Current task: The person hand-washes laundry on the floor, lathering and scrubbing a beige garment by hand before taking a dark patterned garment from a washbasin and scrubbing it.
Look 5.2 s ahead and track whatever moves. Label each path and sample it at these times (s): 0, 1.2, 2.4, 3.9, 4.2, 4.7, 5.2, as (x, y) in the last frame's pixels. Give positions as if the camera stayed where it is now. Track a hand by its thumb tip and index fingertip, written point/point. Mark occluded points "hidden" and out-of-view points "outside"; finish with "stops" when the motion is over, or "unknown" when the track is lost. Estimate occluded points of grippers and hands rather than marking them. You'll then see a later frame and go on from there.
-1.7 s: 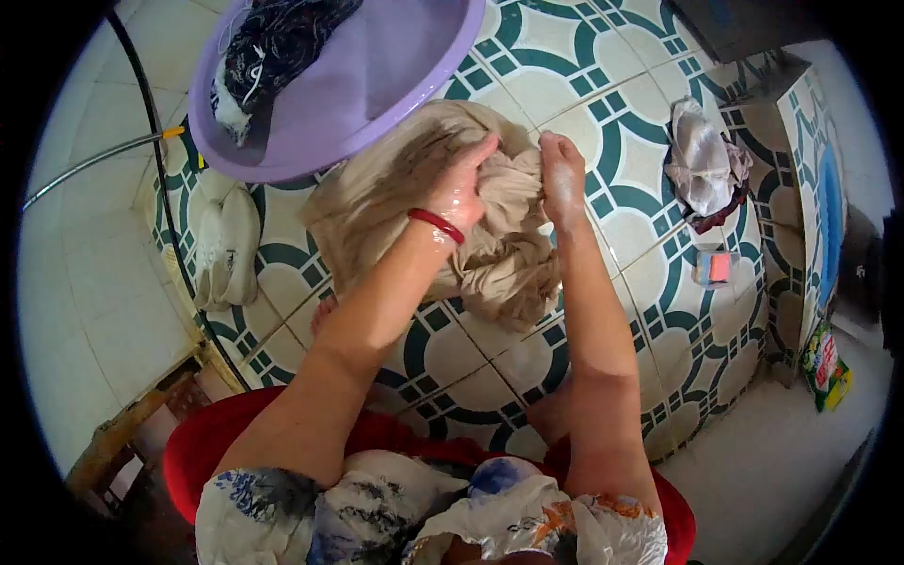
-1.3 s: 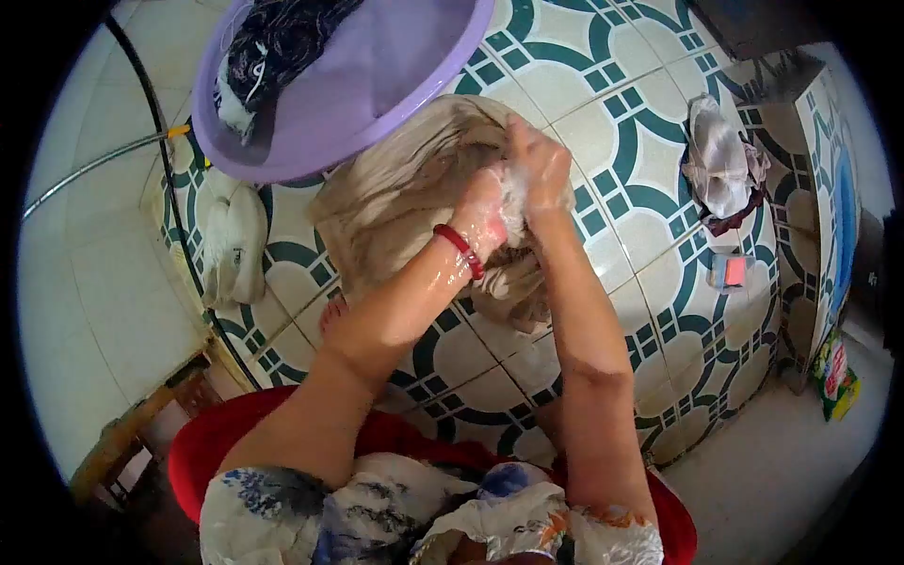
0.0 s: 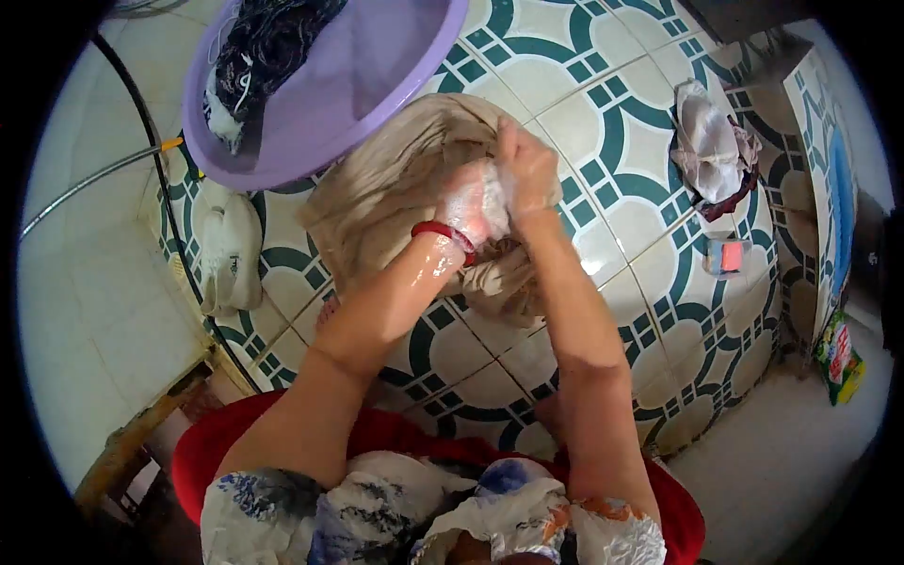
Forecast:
beige trousers: (431, 198) (430, 192) (424, 195) (435, 205) (430, 206) (433, 206) (439, 179)
left hand: (479, 153)/(493, 156) (504, 142)/(531, 145) (497, 146)/(518, 147) (491, 485)/(635, 484) (498, 511)/(638, 489) (527, 543)/(665, 497) (634, 333)/(711, 214)
right hand: (491, 135)/(497, 153) (538, 123)/(549, 127) (499, 151)/(523, 168) (618, 138)/(618, 130) (607, 141)/(620, 136) (606, 145)/(619, 139) (614, 144)/(618, 134)

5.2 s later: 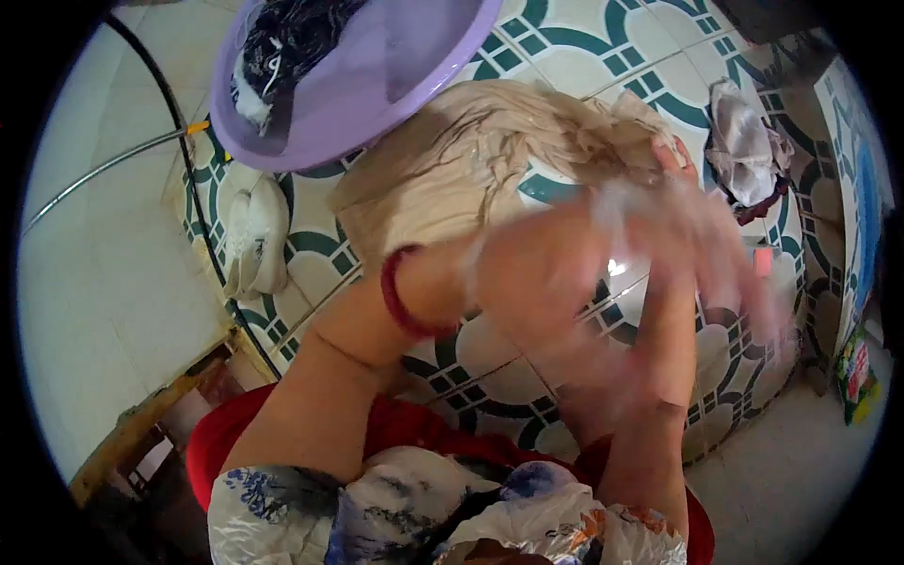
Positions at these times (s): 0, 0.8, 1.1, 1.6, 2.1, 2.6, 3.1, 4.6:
beige trousers: (473, 167) (514, 153) (523, 158) (517, 181) (518, 172) (515, 176) (523, 176) (508, 181)
left hand: (680, 332)/(762, 209) (539, 177)/(550, 147) (531, 219)/(535, 207) (522, 253)/(542, 214) (528, 250)/(549, 213) (536, 247)/(554, 213) (529, 245)/(550, 206) (530, 249)/(552, 215)
right hand: (652, 138)/(655, 130) (759, 86)/(752, 78) (723, 88)/(722, 83) (619, 101)/(623, 106) (564, 95)/(572, 94) (589, 117)/(596, 120) (599, 136)/(602, 137) (587, 91)/(591, 93)

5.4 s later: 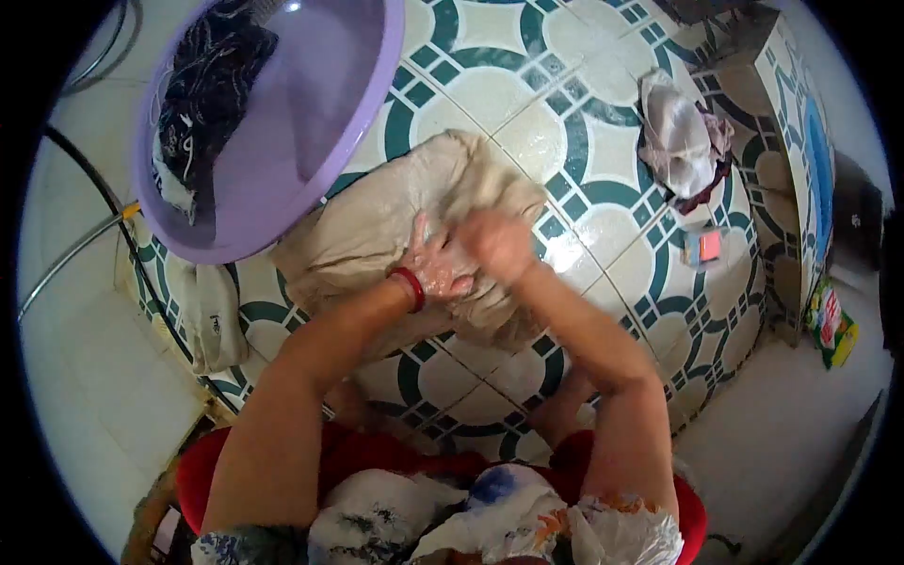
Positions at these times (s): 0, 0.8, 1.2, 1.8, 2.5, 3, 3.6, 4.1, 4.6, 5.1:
beige trousers: (431, 237) (427, 238) (453, 224) (483, 220) (468, 248) (475, 255) (474, 260) (485, 275) (495, 246) (496, 241)
left hand: (471, 265)/(486, 228) (470, 280)/(481, 245) (431, 316)/(450, 277) (497, 329)/(512, 292) (446, 310)/(462, 265) (456, 319)/(474, 282) (458, 298)/(464, 256) (467, 304)/(471, 264) (470, 293)/(473, 253) (476, 294)/(477, 253)
right hand: (500, 186)/(506, 182) (542, 161)/(545, 154) (418, 194)/(419, 186) (506, 104)/(522, 91) (458, 149)/(462, 132) (403, 197)/(394, 173) (423, 186)/(426, 175) (489, 221)/(487, 204) (510, 169)/(514, 161) (471, 134)/(478, 120)

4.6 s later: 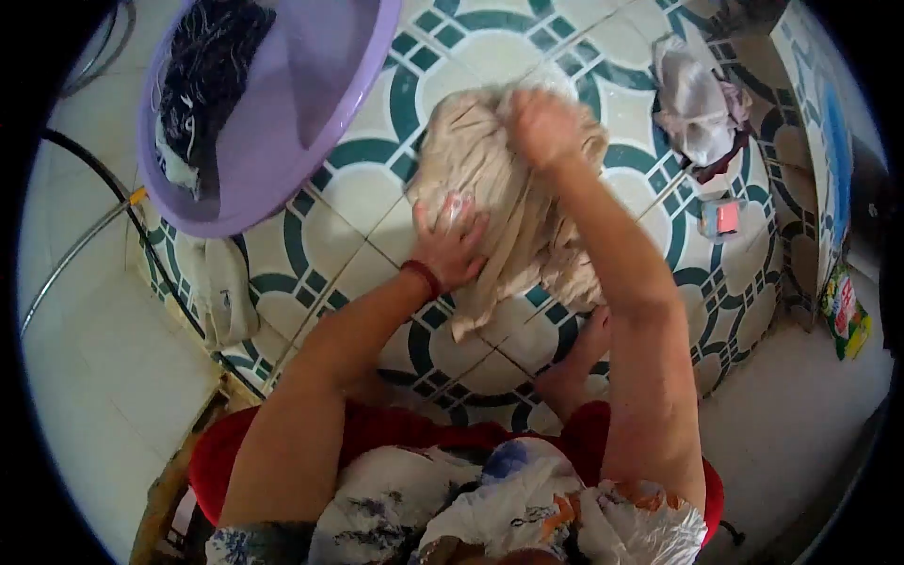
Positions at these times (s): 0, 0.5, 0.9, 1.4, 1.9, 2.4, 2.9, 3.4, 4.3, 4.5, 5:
beige trousers: (506, 209) (506, 204) (500, 210) (506, 193) (507, 194) (515, 210) (512, 219) (506, 209) (506, 197) (500, 251) (501, 232)
left hand: (480, 258)/(483, 217) (486, 259)/(487, 217) (481, 257)/(484, 214) (484, 263)/(488, 220) (486, 262)/(487, 221) (484, 264)/(489, 224) (486, 264)/(488, 225) (487, 261)/(487, 224) (399, 115)/(445, 105) (428, 132)/(462, 126) (438, 163)/(462, 153)
right hand: (519, 131)/(523, 122) (477, 95)/(484, 81) (443, 129)/(450, 122) (518, 65)/(521, 45) (501, 122)/(511, 112) (498, 158)/(496, 138) (480, 142)/(486, 127) (491, 124)/(495, 114) (520, 126)/(514, 109) (436, 146)/(451, 150) (409, 165)/(424, 170)

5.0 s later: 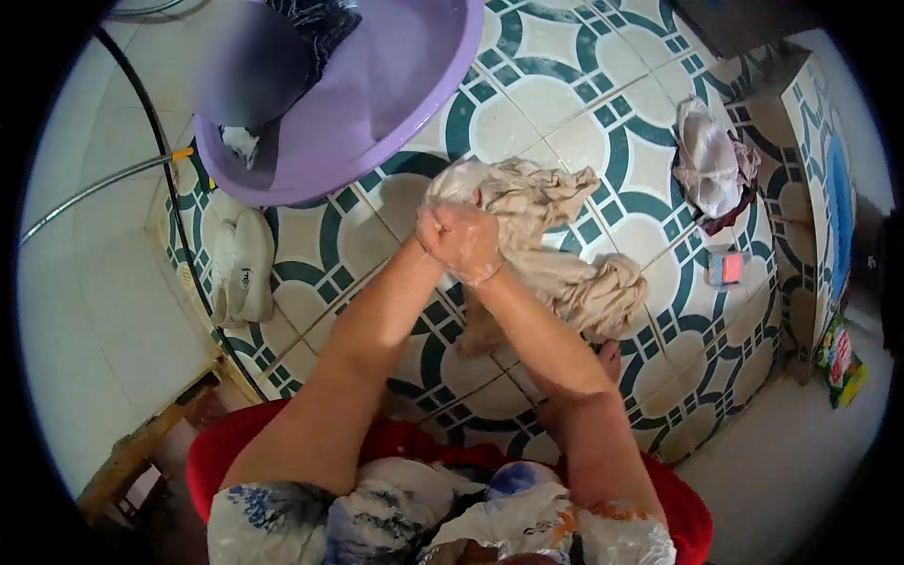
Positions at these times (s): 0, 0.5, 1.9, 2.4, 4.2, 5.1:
beige trousers: (534, 251) (518, 252) (504, 242) (526, 254) (500, 280) (497, 258)
left hand: (488, 181)/(510, 176) (450, 158)/(471, 157) (426, 183)/(458, 171) (443, 195)/(456, 196) (480, 165)/(498, 167) (435, 152)/(465, 158)
right hand: (461, 179)/(472, 187) (492, 158)/(494, 155) (542, 185)/(536, 156) (435, 208)/(441, 210) (489, 141)/(496, 153) (492, 161)/(498, 152)

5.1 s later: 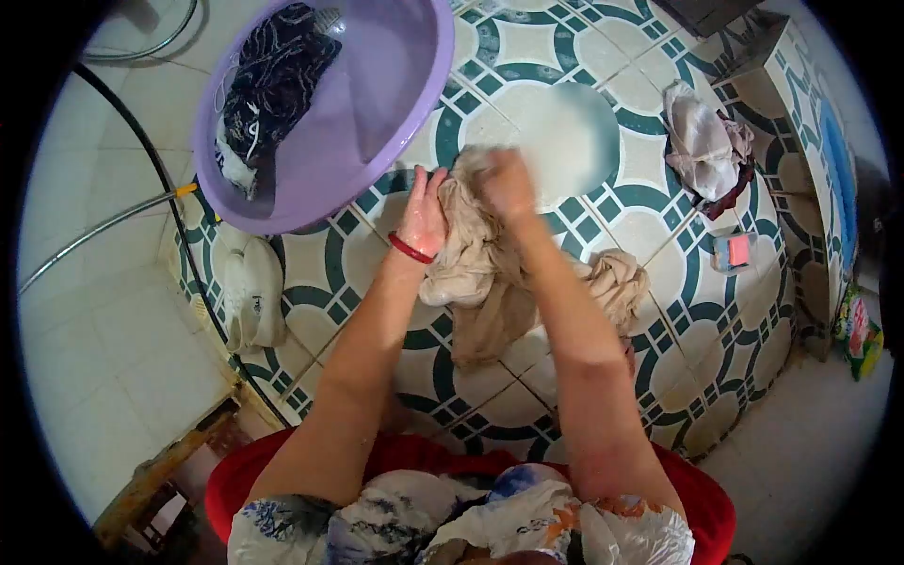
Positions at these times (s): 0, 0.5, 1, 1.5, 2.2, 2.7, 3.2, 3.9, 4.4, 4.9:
beige trousers: (497, 266) (516, 288) (503, 276) (463, 292) (457, 264) (455, 221) (452, 183) (448, 280) (477, 321) (498, 273)
left hand: (425, 168)/(456, 171) (456, 194)/(469, 199) (514, 142)/(529, 150) (436, 124)/(453, 120) (506, 176)/(501, 126) (446, 123)/(432, 114) (371, 113)/(404, 100) (471, 149)/(482, 166) (471, 123)/(499, 118) (476, 159)/(490, 153)
right hand: (482, 171)/(488, 161) (440, 208)/(441, 214) (529, 82)/(525, 91) (389, 127)/(416, 136) (485, 89)/(489, 98) (472, 148)/(458, 82) (502, 120)/(498, 98) (414, 129)/(433, 146) (514, 88)/(510, 107) (466, 144)/(477, 160)

